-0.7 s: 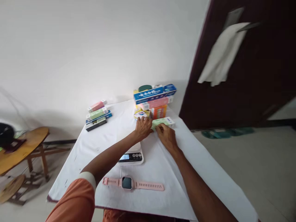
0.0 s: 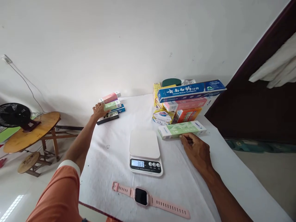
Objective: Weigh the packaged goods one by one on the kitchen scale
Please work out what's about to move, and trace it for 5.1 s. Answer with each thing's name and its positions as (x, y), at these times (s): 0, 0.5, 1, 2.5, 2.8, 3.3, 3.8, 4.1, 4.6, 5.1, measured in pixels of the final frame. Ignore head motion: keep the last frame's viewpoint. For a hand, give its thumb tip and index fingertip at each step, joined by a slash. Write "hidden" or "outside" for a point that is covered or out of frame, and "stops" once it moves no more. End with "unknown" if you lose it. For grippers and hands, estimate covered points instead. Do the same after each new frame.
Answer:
green and white box: (111, 105) (114, 113) (141, 143) (190, 124) (183, 127) stops
black and white R&O box: (108, 117) (108, 117) (108, 117) (108, 117) (108, 117) (110, 116) (111, 120) (111, 120) (148, 146) (148, 147)
left hand: (112, 110)/(105, 106) (112, 120)/(107, 115) (134, 150)/(132, 138) (181, 131)/(178, 117) (143, 120)/(139, 111) (111, 120)/(103, 112) (110, 127)/(105, 126) (109, 125)/(105, 124) (136, 148)/(135, 141) (136, 144)/(135, 130)
right hand: (181, 136)/(180, 138) (182, 136)/(181, 139) (183, 135)/(181, 138) (196, 130)/(192, 132) (191, 133)/(189, 132) (193, 135)/(192, 137) (192, 135)/(191, 138) (194, 133)/(192, 138) (193, 133)/(191, 137) (198, 132)/(194, 138)

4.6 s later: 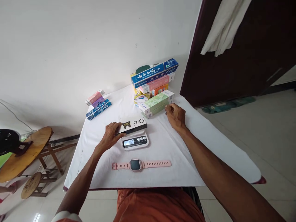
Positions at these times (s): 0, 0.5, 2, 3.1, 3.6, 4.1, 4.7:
black and white R&O box: (132, 126) (131, 126) (162, 97) stops
blue toothpaste box: (99, 109) (99, 109) (99, 110) (117, 121) (131, 123) (131, 124) (151, 95)
left hand: (125, 132)/(123, 127) (123, 128)/(120, 117) (106, 114)/(101, 109) (108, 131)/(105, 123) (120, 133)/(119, 119) (121, 129)/(119, 117) (139, 108)/(135, 98)

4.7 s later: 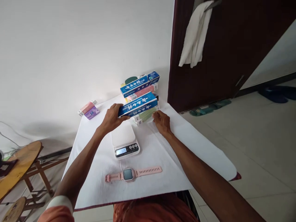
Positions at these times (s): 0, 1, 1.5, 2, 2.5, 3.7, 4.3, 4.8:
blue toothpaste box: (137, 105) (140, 98) stops
pink and white box: (87, 108) (87, 108) (89, 107) (89, 107) (122, 132) (129, 131) (163, 117) (156, 119)
left hand: (129, 117)/(124, 107) (94, 115)/(88, 111) (92, 108)/(87, 109) (90, 112)/(84, 112) (121, 140)/(115, 134) (126, 138)/(123, 130) (160, 125)/(154, 119) (96, 116)/(90, 109)
right hand: (154, 112)/(153, 118) (152, 115)/(152, 119) (150, 113)/(152, 118) (150, 113)/(151, 118) (150, 113)/(151, 119) (174, 101)/(170, 106) (187, 99)/(183, 102) (146, 143)/(157, 141)

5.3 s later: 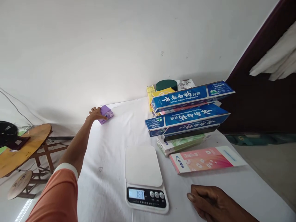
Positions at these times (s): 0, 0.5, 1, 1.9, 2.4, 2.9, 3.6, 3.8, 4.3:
blue toothpaste box: (187, 121) (187, 121) (187, 121) (187, 121) (187, 121) (187, 121) (187, 121) (183, 121) (177, 142)
purple tissue pack: (105, 114) (99, 140) (141, 168) (137, 168) (138, 167) outside (233, 197) stops
left hand: (107, 120)/(101, 110) (101, 151)/(95, 133) (143, 192)/(140, 153) (109, 161)/(108, 148) (136, 185)/(132, 149) outside/(219, 195) (166, 148)/(158, 125) (167, 133)/(158, 116) (148, 153)/(140, 137)
right hand: (183, 194)/(200, 212) (180, 204)/(196, 216) (181, 209)/(186, 211) (180, 210)/(184, 208) (280, 211)/(253, 209) unknown

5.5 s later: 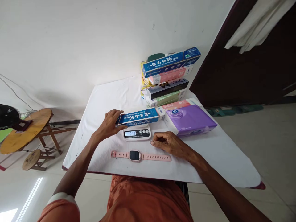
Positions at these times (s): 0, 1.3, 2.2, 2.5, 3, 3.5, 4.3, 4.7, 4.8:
black and white R&O box: (166, 88) (166, 88) (171, 83) (170, 85) (137, 107) (133, 114) (103, 88) (105, 88) (106, 88)
blue toothpaste box: (137, 117) (106, 93) stops
left hand: (126, 126)/(125, 113) (101, 100)/(100, 94) (168, 86)/(162, 79) (163, 91)/(160, 87) (130, 113)/(129, 108) (126, 119)/(124, 107) (100, 95)/(100, 91) (101, 95)/(101, 90) (102, 95)/(101, 88)

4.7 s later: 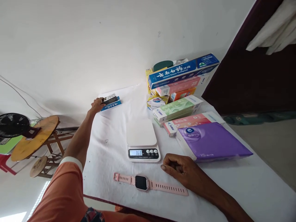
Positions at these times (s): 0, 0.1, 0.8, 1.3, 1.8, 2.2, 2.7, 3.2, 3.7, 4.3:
green and white box: (177, 107) (177, 107) (180, 106) (175, 104) (141, 134) (142, 135) (117, 107) (105, 97) (106, 95) (105, 98)
left hand: (105, 105)/(105, 100) (106, 106)/(105, 99) (174, 117)/(168, 105) (164, 114)/(160, 104) (132, 142)/(131, 130) (137, 143)/(134, 125) (115, 115)/(114, 107) (104, 100)/(102, 97) (107, 101)/(102, 94) (157, 118)/(157, 109)
right hand: (160, 166)/(167, 172) (160, 166)/(167, 172) (164, 172)/(168, 175) (164, 171)/(168, 174) (162, 169)/(167, 173) (161, 170)/(166, 174) (160, 168)/(168, 174) (161, 164)/(170, 173) (162, 164)/(167, 171) (163, 170)/(167, 173)

